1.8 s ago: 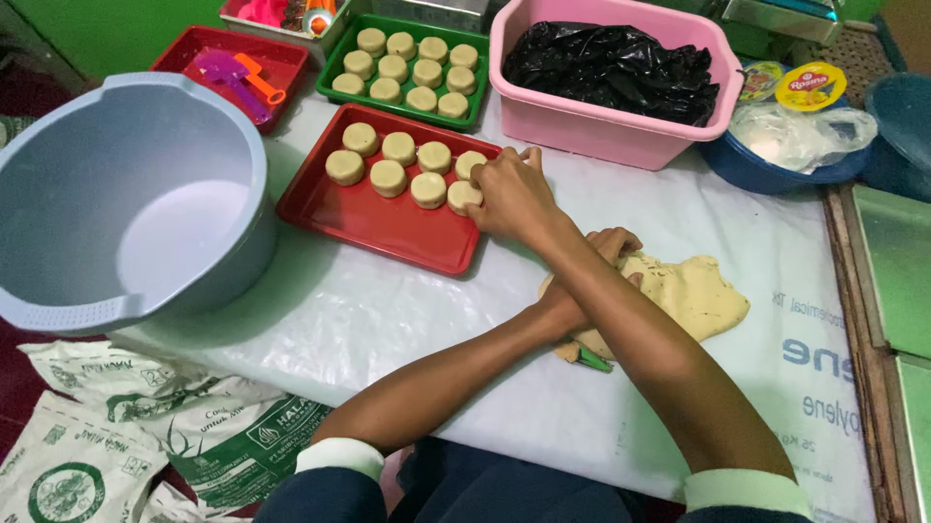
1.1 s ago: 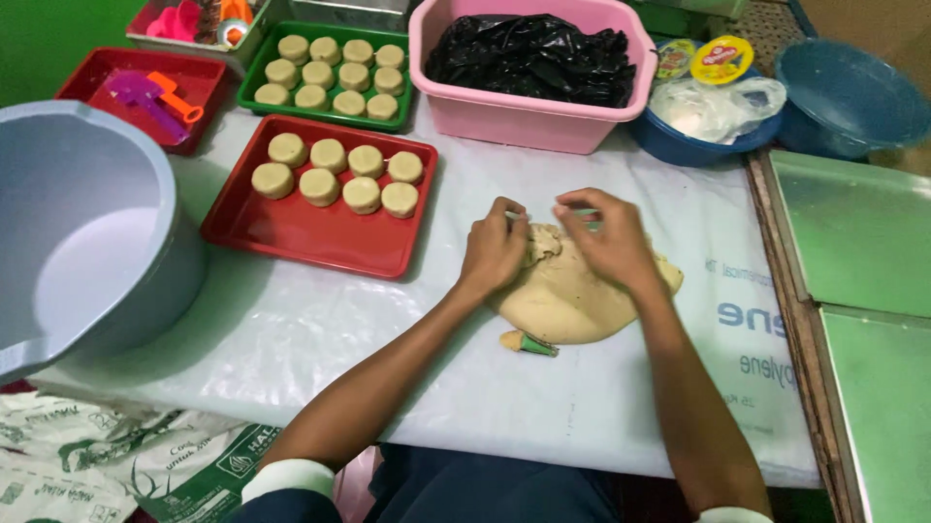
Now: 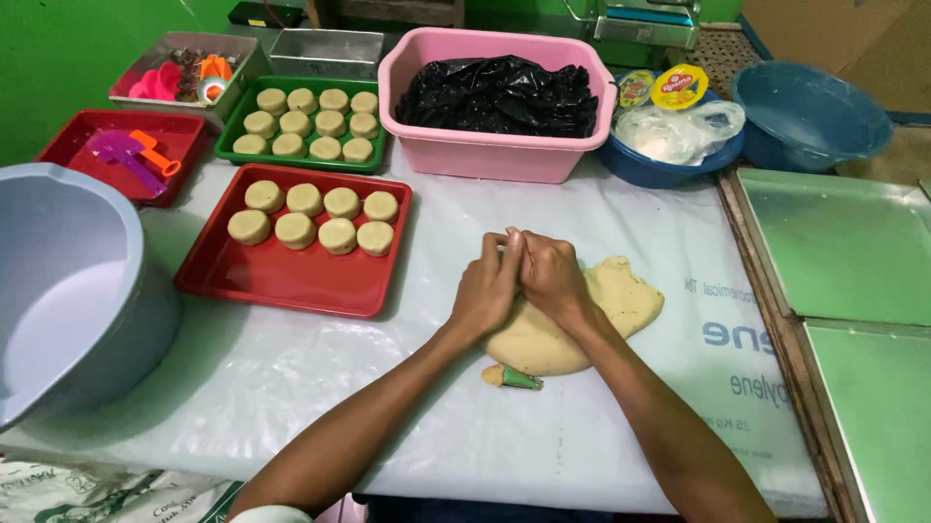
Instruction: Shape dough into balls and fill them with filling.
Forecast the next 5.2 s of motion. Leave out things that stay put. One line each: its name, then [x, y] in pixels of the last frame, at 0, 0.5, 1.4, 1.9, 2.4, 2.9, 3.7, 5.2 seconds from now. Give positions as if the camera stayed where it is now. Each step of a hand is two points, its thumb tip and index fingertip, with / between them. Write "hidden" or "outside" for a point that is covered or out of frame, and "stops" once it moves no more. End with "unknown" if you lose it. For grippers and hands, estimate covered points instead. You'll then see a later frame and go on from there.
small portion of dough: [527, 269] [548, 266] [494, 258] [480, 255] [488, 264] [506, 266] [505, 262] [543, 278]
left hand: [515, 233]/[515, 251] [529, 250]/[532, 266] [493, 229]/[519, 213] [515, 233]/[510, 260] [540, 248]/[506, 291] [514, 234]/[532, 262] [535, 246]/[526, 281] [475, 223]/[546, 263]
right hand: [513, 234]/[520, 266] [544, 212]/[536, 255] [507, 268]/[499, 237] [506, 270]/[519, 205] [564, 239]/[543, 223] [561, 235]/[537, 232] [552, 238]/[527, 239] [519, 257]/[511, 242]

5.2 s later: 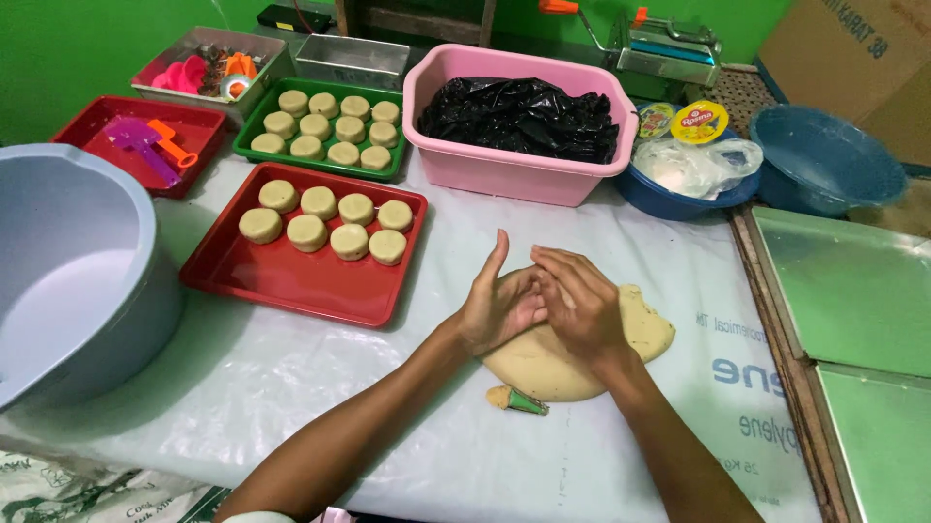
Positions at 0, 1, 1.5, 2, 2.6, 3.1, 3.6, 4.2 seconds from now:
small portion of dough: [563, 295] [558, 259] [526, 280] [495, 270] [493, 269] [499, 273] [498, 267] [511, 268]
left hand: [497, 236]/[563, 281] [534, 247]/[542, 231] [551, 253]/[553, 247] [529, 241]/[525, 278] [523, 252]/[516, 279] [527, 265]/[526, 284] [525, 245]/[525, 267] [539, 261]/[538, 248]
right hand: [540, 272]/[533, 257] [552, 271]/[569, 222] [517, 289]/[516, 249] [528, 289]/[543, 234] [527, 309]/[520, 293] [536, 301]/[523, 298] [557, 262]/[552, 251] [528, 281]/[545, 236]

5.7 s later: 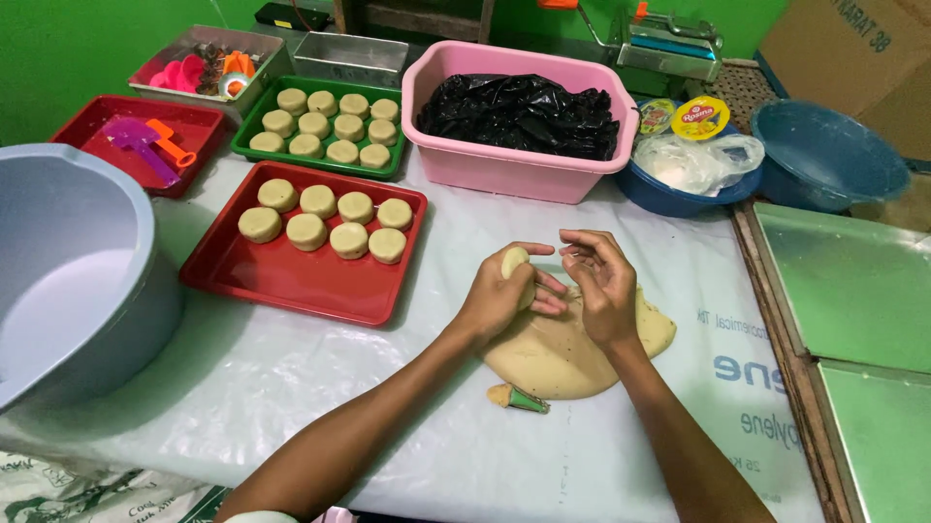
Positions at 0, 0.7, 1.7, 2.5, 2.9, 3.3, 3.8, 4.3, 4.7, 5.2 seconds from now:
small portion of dough: [518, 275] [520, 282] [523, 277] [605, 297] [599, 299] [566, 297] [521, 279] [502, 290] [498, 285] [509, 285]
left hand: [528, 270]/[549, 249] [531, 271]/[554, 258] [513, 228]/[544, 260] [510, 232]/[568, 251] [531, 250]/[563, 250] [536, 255]/[562, 251] [533, 256]/[554, 253] [515, 235]/[522, 297] [511, 238]/[512, 293] [520, 251]/[523, 272]
right hand: [565, 258]/[562, 232] [567, 255]/[564, 234] [529, 292]/[532, 246] [592, 249]/[584, 307] [597, 253]/[583, 318] [568, 288]/[549, 290] [511, 285]/[530, 244] [550, 267]/[539, 256] [568, 276]/[556, 267] [559, 290]/[547, 267]

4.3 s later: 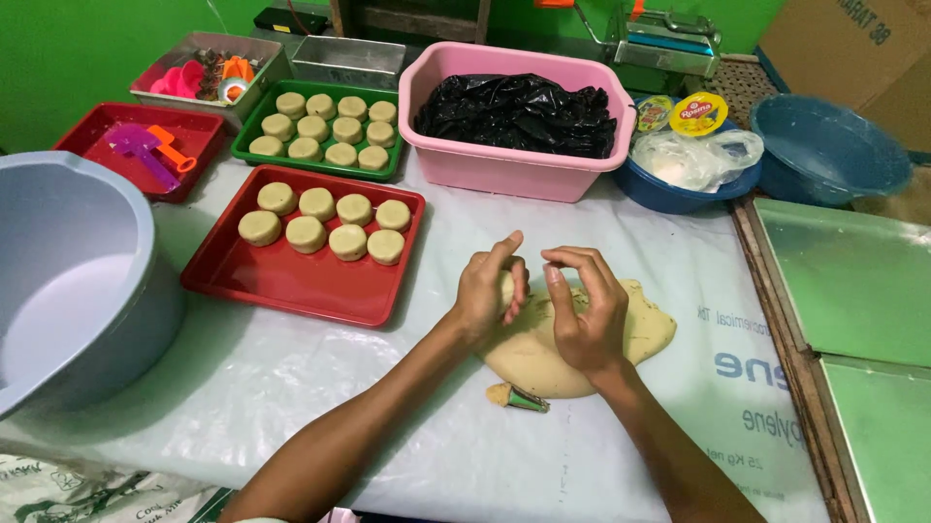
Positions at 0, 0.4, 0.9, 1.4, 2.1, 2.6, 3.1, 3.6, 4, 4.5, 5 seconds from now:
small portion of dough: [503, 289] [500, 283] [511, 283] [540, 274] [544, 274] [541, 274] [518, 302] [508, 290] [500, 274] [513, 272] [475, 305]
left hand: [516, 234]/[524, 295] [512, 237]/[514, 292] [521, 250]/[525, 271] [559, 274]/[556, 257] [561, 283]/[552, 255] [556, 277]/[552, 269] [538, 271]/[548, 279] [525, 232]/[532, 259] [498, 216]/[504, 252] [465, 216]/[520, 241] [443, 211]/[505, 204]
right hand: [551, 266]/[540, 255] [570, 274]/[557, 265] [561, 289]/[548, 265] [546, 288]/[542, 247] [535, 292]/[533, 242] [526, 297]/[535, 251] [492, 312]/[506, 274] [490, 321]/[512, 243] [496, 248]/[503, 214] [492, 255]/[492, 239] [429, 316]/[457, 261]

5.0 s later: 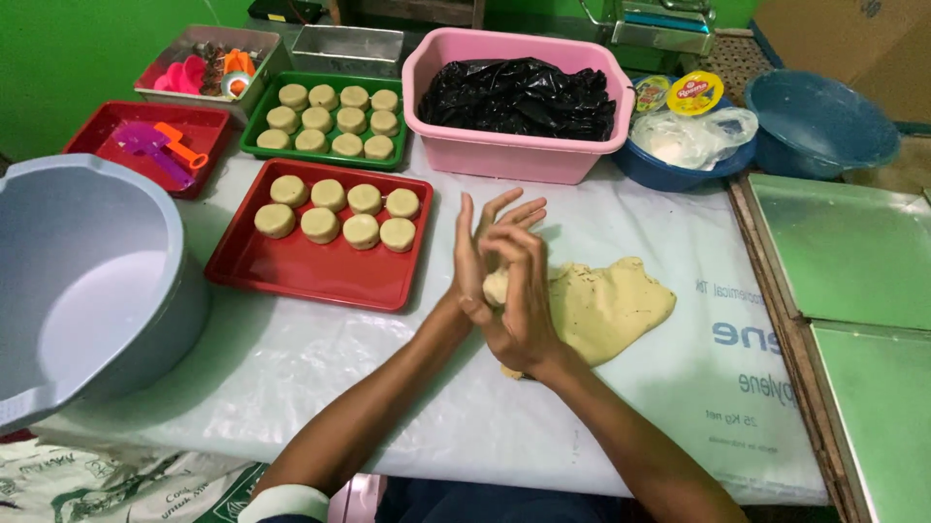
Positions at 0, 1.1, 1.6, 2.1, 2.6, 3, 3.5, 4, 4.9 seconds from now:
small portion of dough: [498, 286] [514, 278] [573, 284] [545, 280] [504, 274] [559, 294] [568, 296] [545, 268] [527, 257]
left hand: [461, 197]/[519, 188] [492, 227]/[494, 164] [591, 337]/[573, 218] [560, 295]/[531, 197] [481, 235]/[467, 153] [581, 353]/[561, 218] [584, 354]/[566, 227] [564, 280]/[546, 208] [543, 260]/[527, 195]
right hand: [458, 298]/[481, 245] [535, 262]/[516, 219] [616, 232]/[593, 171] [586, 259]/[554, 192] [544, 275]/[501, 219] [595, 239]/[554, 188] [640, 225]/[599, 162] [601, 223]/[583, 201] [510, 279]/[513, 225]

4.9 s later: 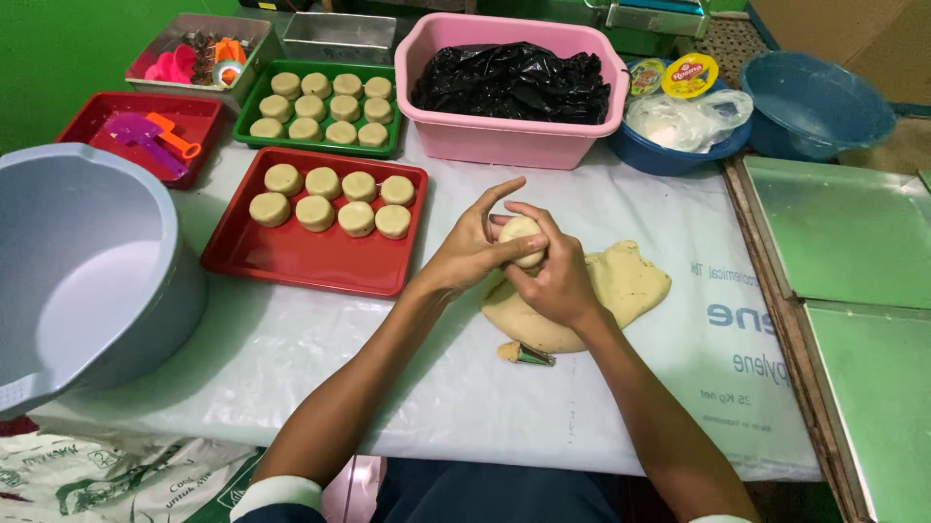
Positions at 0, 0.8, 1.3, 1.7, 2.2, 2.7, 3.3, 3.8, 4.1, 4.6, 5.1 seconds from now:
small portion of dough: [521, 241] [537, 241] [529, 244] [533, 245] [522, 217] [527, 208] [526, 208] [513, 217] [520, 234] stops
left hand: [537, 243]/[521, 179] [542, 254]/[523, 189] [538, 250]/[527, 191] [539, 261]/[525, 199] [511, 200]/[526, 194] [510, 202]/[526, 182] [520, 213]/[533, 185] [490, 184]/[518, 188] [488, 188]/[513, 197] [498, 194]/[515, 201] [509, 201]/[511, 198]
right hand: [504, 263]/[507, 209] [504, 247]/[520, 225] [498, 255]/[513, 218] [502, 250]/[516, 236] [520, 231]/[531, 194] [523, 221]/[516, 251] [529, 216]/[517, 256] [564, 202]/[552, 228] [516, 223]/[519, 208] [519, 219]/[516, 216] [512, 230]/[513, 212]

